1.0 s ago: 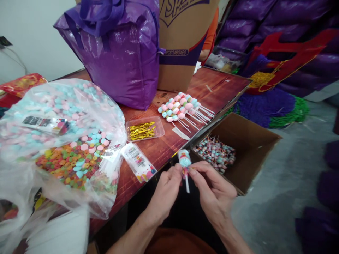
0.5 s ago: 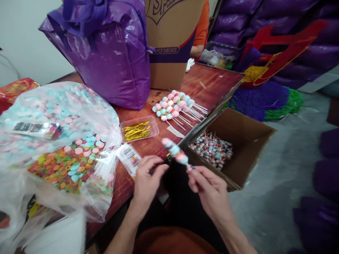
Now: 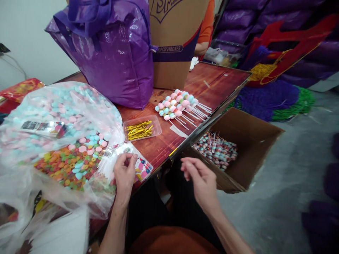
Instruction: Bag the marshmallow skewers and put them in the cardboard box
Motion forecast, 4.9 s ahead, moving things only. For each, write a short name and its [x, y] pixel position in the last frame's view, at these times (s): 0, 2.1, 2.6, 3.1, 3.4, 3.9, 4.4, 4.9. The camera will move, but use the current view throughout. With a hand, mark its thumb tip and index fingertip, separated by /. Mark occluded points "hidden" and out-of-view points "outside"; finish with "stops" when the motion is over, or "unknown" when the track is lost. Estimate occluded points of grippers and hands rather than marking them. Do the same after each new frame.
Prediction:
blue and pink marshmallow skewer: [162, 113] [162, 113] [162, 113] [162, 113] [162, 113] [162, 121] [172, 146] [166, 159]
clear printed candy bag: [137, 162] hidden [134, 157] [140, 154] [143, 147] [132, 143] [134, 144] [136, 148]

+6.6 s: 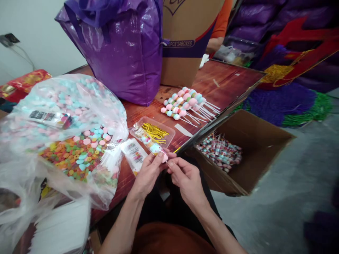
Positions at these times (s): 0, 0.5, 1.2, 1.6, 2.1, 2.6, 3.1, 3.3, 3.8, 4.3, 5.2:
blue and pink marshmallow skewer: [156, 150] [152, 147] [148, 142] [147, 142] [147, 139] [143, 142] [137, 141] [132, 144] [112, 139] [122, 136] [130, 138]
clear printed candy bag: [148, 142] [149, 143] [148, 142] [147, 142] [148, 139] [144, 144] [139, 142] [134, 145] [114, 139] [125, 137] [133, 138]
left hand: [163, 151]/[168, 151] [158, 146]/[160, 148] [159, 150]/[160, 151] [151, 151]/[155, 153] [156, 156]/[161, 160] [158, 161]/[157, 173] [148, 154]/[154, 156] [147, 157]/[151, 156] [121, 152]/[125, 152] [125, 148]/[133, 150] [130, 154]/[132, 156]
right hand: [168, 161]/[167, 169] [162, 162]/[161, 166] [159, 167]/[159, 174] [158, 169]/[157, 177] [160, 167]/[158, 173] [161, 166]/[160, 175] [153, 169]/[153, 179] [147, 167]/[149, 172] [151, 139]/[150, 144] [155, 132]/[156, 135] [131, 154]/[138, 159]

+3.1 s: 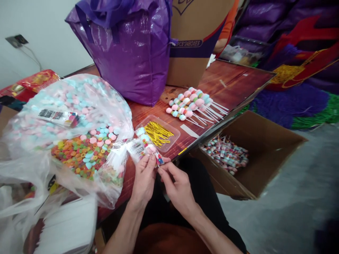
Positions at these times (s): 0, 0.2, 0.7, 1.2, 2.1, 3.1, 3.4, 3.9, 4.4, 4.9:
blue and pink marshmallow skewer: [146, 140] [141, 144] [123, 138] [132, 136] [140, 138] [176, 137] [169, 133] [174, 131] [151, 140] [236, 146]
clear printed candy bag: [147, 142] [141, 144] [123, 138] [132, 136] [140, 138] [176, 137] [169, 133] [174, 131] [151, 140] [236, 146]
gold twist tie: hidden hidden hidden hidden [139, 153] [172, 154] [175, 150] [175, 146] [166, 154] hidden
left hand: [157, 153]/[162, 156] [155, 156]/[159, 156] [130, 151]/[133, 151] [133, 148]/[140, 150] [138, 154]/[139, 156] [172, 152]/[170, 151] [175, 148]/[169, 150] [173, 143]/[174, 145] [166, 154]/[169, 158] [141, 153]/[140, 148]
right hand: [160, 169]/[161, 179] [155, 167]/[157, 172] [158, 139]/[157, 144] [161, 132]/[162, 135] [139, 154]/[145, 159] [170, 152]/[170, 153] [182, 147]/[174, 148] [181, 148]/[175, 153] [174, 156]/[167, 162] [222, 155]/[216, 156]

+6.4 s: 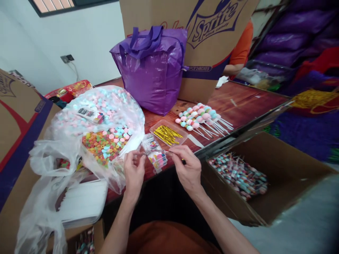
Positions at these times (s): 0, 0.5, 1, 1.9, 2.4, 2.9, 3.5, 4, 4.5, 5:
pink and white marshmallow skewer: [190, 122] [190, 122] [190, 122] [190, 122] [191, 123] [181, 144] [171, 151] [169, 148] [166, 151] [164, 148]
clear printed candy bag: [150, 150] [156, 154] [167, 151] [170, 142] [156, 139] [154, 139] [156, 142] [159, 141] stops
left hand: [145, 155]/[142, 157] [154, 153]/[153, 153] [168, 147]/[166, 147] [160, 135]/[156, 137] [146, 136]/[146, 139] [147, 137]/[147, 140] [152, 137]/[151, 139] [158, 138]/[157, 139] [161, 141]/[159, 140] [163, 142]/[163, 142]
right hand: [172, 152]/[167, 153] [168, 160]/[160, 161] [181, 147]/[182, 158] [193, 134]/[193, 146] [204, 129]/[202, 132] [198, 152]/[194, 154] [188, 156]/[185, 160] [185, 156]/[181, 159] [179, 159]/[177, 166] [176, 158]/[170, 160]

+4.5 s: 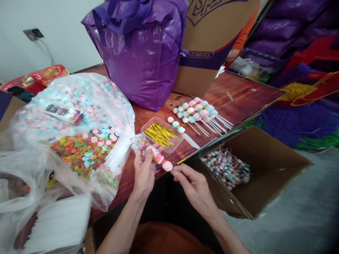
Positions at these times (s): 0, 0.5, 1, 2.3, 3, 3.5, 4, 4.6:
pink and white marshmallow skewer: [159, 158] [156, 155] [153, 155] [148, 153] [122, 145] [132, 143] [136, 141] [148, 140]
clear printed candy bag: [148, 149] [150, 150] [147, 149] [148, 153] [122, 145] [133, 143] [136, 141] [148, 140]
gold twist tie: hidden hidden hidden hidden hidden hidden [158, 135] [147, 155]
left hand: [153, 149]/[150, 145] [155, 150]/[155, 148] [151, 148]/[151, 147] [157, 158]/[162, 156] [133, 159]/[135, 160] [137, 155]/[137, 157] [140, 153]/[139, 153] [145, 155]/[144, 157]
right hand: [174, 170]/[172, 178] [171, 168]/[163, 170] [168, 167]/[164, 171] [157, 170]/[158, 179] [153, 152]/[153, 161] [160, 134]/[158, 136] [162, 136]/[158, 135] [145, 155]/[150, 161]

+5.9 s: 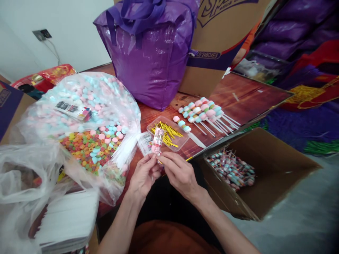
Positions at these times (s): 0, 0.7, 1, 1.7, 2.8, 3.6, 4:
pink and white marshmallow skewer: [157, 141] [161, 183] [151, 149] hidden hidden hidden hidden
clear printed candy bag: [157, 141] [161, 184] [151, 149] hidden hidden hidden hidden
pink and blue marshmallow skewer: [182, 124] [182, 124] [182, 124] [182, 124] [182, 124] [197, 119] [185, 155]
clear printed candy bag: hidden hidden hidden [152, 152] [163, 159] [155, 148] [153, 147]
left hand: [160, 157]/[156, 158] [142, 156]/[155, 168] [161, 165]/[165, 166] [152, 150]/[153, 154] [155, 150]/[154, 153] [145, 141]/[145, 144] [142, 141]/[144, 143]
right hand: [166, 163]/[156, 159] [164, 162]/[161, 169] [167, 170]/[161, 172] [196, 167]/[192, 165] [179, 156]/[180, 172] [204, 134]/[201, 137] [205, 171]/[202, 173]

